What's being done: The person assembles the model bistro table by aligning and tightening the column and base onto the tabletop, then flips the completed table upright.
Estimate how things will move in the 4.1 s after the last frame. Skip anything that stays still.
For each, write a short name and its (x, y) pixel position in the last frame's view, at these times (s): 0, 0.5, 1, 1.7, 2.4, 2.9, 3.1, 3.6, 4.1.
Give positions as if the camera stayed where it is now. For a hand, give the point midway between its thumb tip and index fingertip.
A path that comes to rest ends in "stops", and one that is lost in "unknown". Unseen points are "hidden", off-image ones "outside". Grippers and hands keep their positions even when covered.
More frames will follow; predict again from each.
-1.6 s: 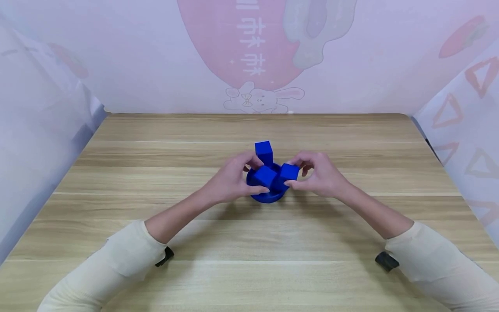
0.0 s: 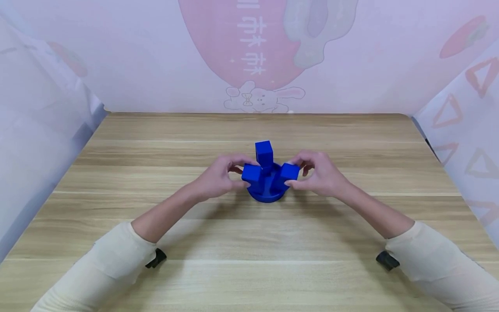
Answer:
blue square table leg: (253, 177) (250, 174) (253, 172) (258, 171) (262, 179) (264, 179) (264, 178) (258, 182) (254, 182)

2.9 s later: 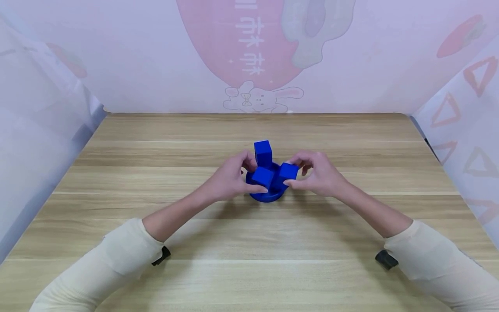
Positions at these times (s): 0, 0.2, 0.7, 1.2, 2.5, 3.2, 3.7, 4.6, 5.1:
blue square table leg: (263, 179) (262, 178) (256, 181) (252, 182) stops

